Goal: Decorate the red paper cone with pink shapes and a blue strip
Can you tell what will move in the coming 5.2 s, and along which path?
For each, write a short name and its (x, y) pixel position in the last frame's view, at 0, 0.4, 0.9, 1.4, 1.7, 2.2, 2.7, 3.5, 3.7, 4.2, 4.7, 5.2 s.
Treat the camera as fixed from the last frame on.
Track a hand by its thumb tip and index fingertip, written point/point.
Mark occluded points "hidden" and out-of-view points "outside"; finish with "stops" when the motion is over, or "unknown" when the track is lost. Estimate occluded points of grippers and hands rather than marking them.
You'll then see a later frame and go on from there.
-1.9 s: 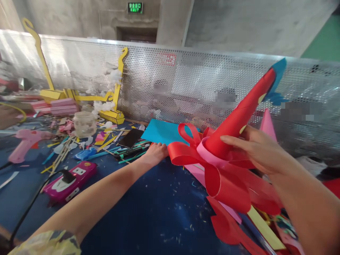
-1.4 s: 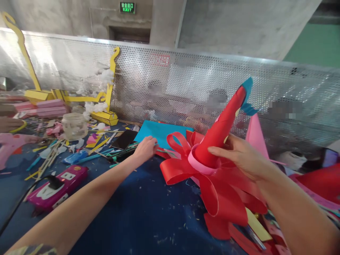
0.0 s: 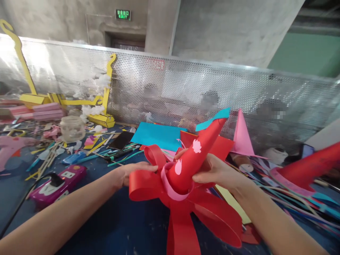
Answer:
red paper cone with looped petal base and blue strip: (186, 169) (182, 173) (180, 172) (172, 166) (163, 170) (161, 171) (147, 138) (149, 151) (148, 155) (150, 158) (145, 159) (140, 160)
pink paper sheet: (170, 154) (170, 154) (170, 154) (170, 154) (170, 154) (170, 154) (170, 154) (194, 159) (193, 157) (186, 148) (184, 146) (220, 125)
long teal pipe cleaner: hidden hidden hidden hidden hidden hidden hidden (181, 142) (176, 139) (174, 137) (173, 142) (168, 160)
left hand: (159, 168)/(163, 172) (160, 178)/(164, 182) (157, 179)/(161, 183) (142, 149)/(141, 157) (145, 154)/(144, 146) (169, 174)/(166, 159) (158, 133)/(152, 126) (151, 149)/(156, 140) (151, 152)/(158, 141) (152, 157)/(161, 145) unknown
right hand: (194, 181)/(181, 161) (186, 184)/(180, 168) (184, 177)/(179, 164) (169, 167)/(169, 155) (156, 172)/(164, 159) (188, 177)/(186, 176) (210, 170)/(205, 171) (194, 165)/(197, 167) (198, 163)/(200, 166) (200, 163)/(193, 158) (205, 157)/(195, 147) (237, 143)/(228, 133)

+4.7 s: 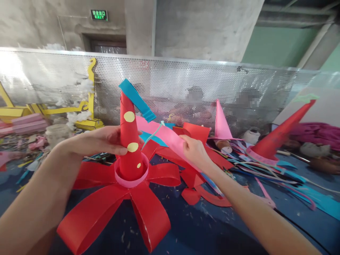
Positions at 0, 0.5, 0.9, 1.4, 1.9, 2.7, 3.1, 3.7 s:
red paper cone with looped petal base and blue strip: (131, 150) (125, 152) (121, 148) (116, 147) (120, 166) (116, 167) stops
pink paper sheet: (166, 137) (191, 114) (190, 124) (164, 143) (161, 130) (160, 138) (168, 141) (181, 153)
orange paper sheet: hidden hidden hidden hidden hidden (145, 142) (145, 142) (150, 123)
long teal pipe cleaner: (153, 133) (151, 149) (150, 160) stops
right hand: (187, 144)/(179, 137) (209, 128)/(203, 121) (201, 128)/(194, 120) (160, 157)/(160, 152) (169, 145)/(169, 140) (154, 145)/(151, 142) (152, 146)/(152, 145) (161, 134)/(163, 139)

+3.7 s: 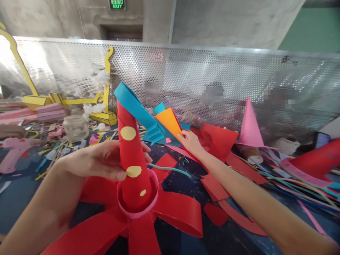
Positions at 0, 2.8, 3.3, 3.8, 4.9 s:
red paper cone with looped petal base and blue strip: (135, 176) (171, 131) (171, 133) (170, 131) (133, 97)
orange paper sheet: (170, 122) hidden hidden (186, 197) (186, 197)
long teal pipe cleaner: (170, 169) hidden hidden (178, 126) (190, 145)
left hand: (123, 180)/(147, 155) (171, 131)/(171, 121) (162, 124)/(161, 120) (175, 129)/(170, 122) (137, 90)/(133, 84)

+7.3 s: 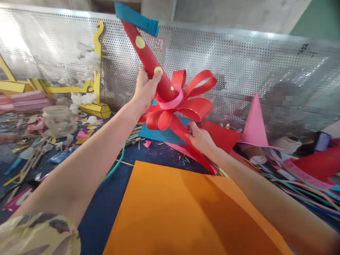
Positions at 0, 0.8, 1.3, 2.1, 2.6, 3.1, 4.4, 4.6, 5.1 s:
red paper cone with looped petal base and blue strip: (162, 84) (168, 122) (165, 122) (163, 127) (165, 122) (182, 111) (179, 120) stops
left hand: (158, 72)/(156, 70) (174, 115)/(171, 112) (168, 119)/(166, 111) (156, 133)/(156, 133) (152, 146)/(156, 148) (149, 123)/(149, 131) (150, 126)/(153, 130) (149, 130)/(151, 131) (158, 154)/(161, 147)
right hand: (187, 133)/(184, 128) (171, 158)/(164, 161) (164, 174)/(160, 177) (173, 136)/(171, 136) (162, 123)/(166, 118) (177, 113)/(183, 106) (177, 125)/(181, 114) (178, 125)/(185, 115) (176, 124)/(182, 116)

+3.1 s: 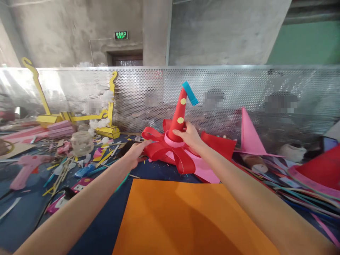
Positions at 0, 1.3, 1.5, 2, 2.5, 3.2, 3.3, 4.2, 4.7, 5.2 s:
red paper cone with looped petal base and blue strip: (176, 129) (175, 136) (176, 137) (176, 138) (171, 136) (168, 135) (168, 135) (166, 142) (170, 157) (190, 135)
orange paper sheet: (189, 220) (189, 220) (189, 220) (189, 220) (189, 220) (189, 220) (189, 220) (189, 220) (189, 220) (196, 254)
left hand: (152, 140)/(152, 147) (152, 143)/(155, 146) (152, 146)/(154, 147) (160, 165)/(162, 159) (152, 145)/(156, 155) (154, 162)/(153, 153) (154, 161)/(153, 152) (156, 157)/(158, 166) (159, 197)/(172, 193) outside
right hand: (173, 131)/(177, 125) (172, 140)/(176, 132) (173, 140)/(178, 132) (173, 140)/(177, 133) (167, 138)/(171, 131) (165, 137)/(169, 129) (165, 137)/(170, 129) (164, 147)/(165, 136) (172, 164)/(169, 154) (189, 141)/(190, 130)

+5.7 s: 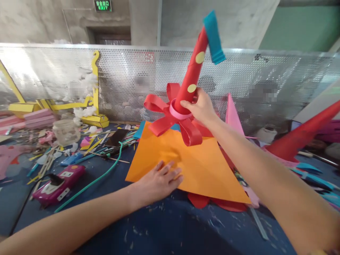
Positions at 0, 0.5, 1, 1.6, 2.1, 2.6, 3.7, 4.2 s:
red paper cone with looped petal base and blue strip: (186, 98) (178, 130) (164, 171) stops
orange paper sheet: (183, 164) (181, 156) (178, 148) stops
pink hot glue gun: (252, 196) (252, 196) (252, 196) (255, 198) (223, 204) (214, 209) (191, 211) (207, 207)
right hand: (181, 103)/(187, 92) (176, 136)/(177, 124) (168, 185)/(166, 159) (263, 202)/(254, 190) (232, 209)/(212, 190) (227, 216)/(210, 196) (203, 210)/(193, 212) (222, 215)/(209, 199)

